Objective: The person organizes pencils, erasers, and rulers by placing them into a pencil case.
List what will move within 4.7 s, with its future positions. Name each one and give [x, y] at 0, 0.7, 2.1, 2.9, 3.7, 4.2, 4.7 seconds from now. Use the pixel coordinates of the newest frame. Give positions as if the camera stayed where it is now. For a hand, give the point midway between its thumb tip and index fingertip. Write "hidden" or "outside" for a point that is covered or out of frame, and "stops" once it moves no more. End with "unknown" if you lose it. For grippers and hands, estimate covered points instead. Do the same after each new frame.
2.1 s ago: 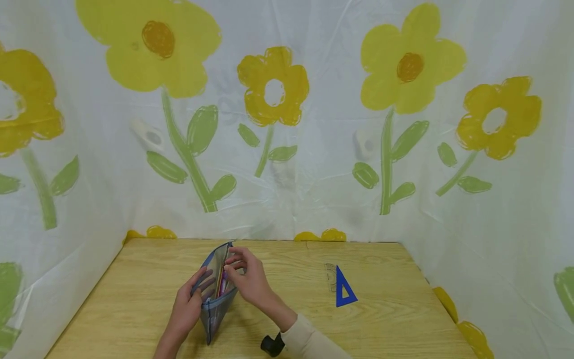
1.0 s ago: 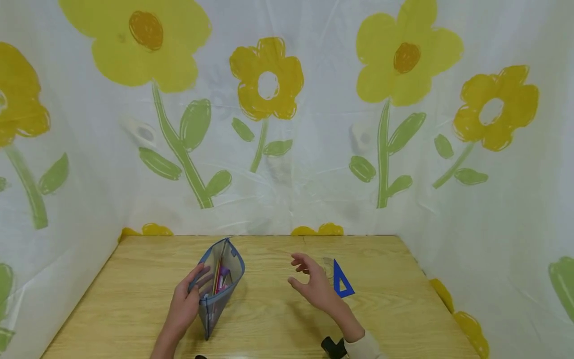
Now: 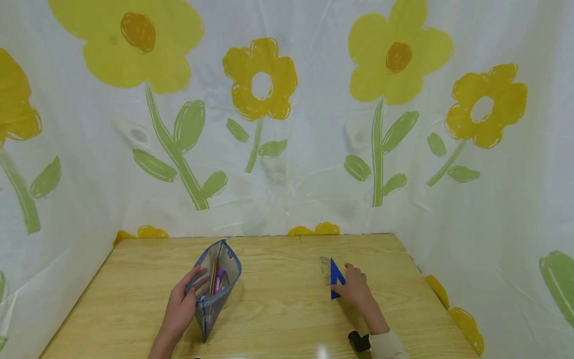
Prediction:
blue triangle ruler: [336, 280] [334, 280] [327, 284] [298, 280] [257, 262] [239, 260] [232, 267]
right hand: [338, 277] [334, 280] [325, 281] [294, 278] [252, 262] [233, 258] [227, 264]

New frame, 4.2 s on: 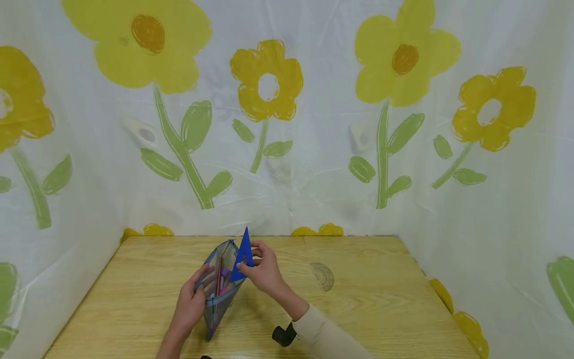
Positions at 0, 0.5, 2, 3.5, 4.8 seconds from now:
blue triangle ruler: [243, 259] [236, 266] [224, 281] stops
clear plastic protractor: [323, 276] [323, 276] [323, 276] [321, 274] [310, 272]
right hand: [238, 257] [231, 263] [264, 259] [325, 270] [313, 274]

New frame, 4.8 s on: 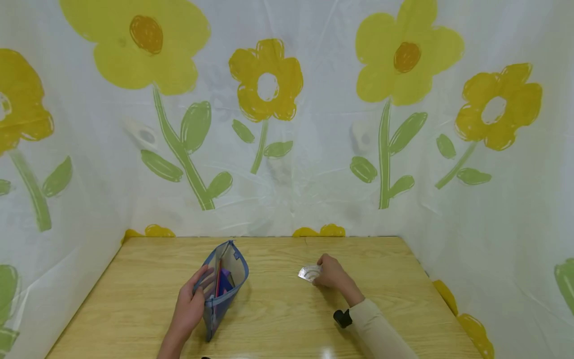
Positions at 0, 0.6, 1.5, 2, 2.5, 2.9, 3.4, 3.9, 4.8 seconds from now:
clear plastic protractor: [310, 273] [310, 275] [299, 276] [285, 279] [271, 276] [257, 269] [243, 262] [235, 265] hidden
right hand: [314, 276] [308, 278] [292, 267] [279, 270] [263, 266] [249, 258] [236, 251] [230, 255] [225, 265]

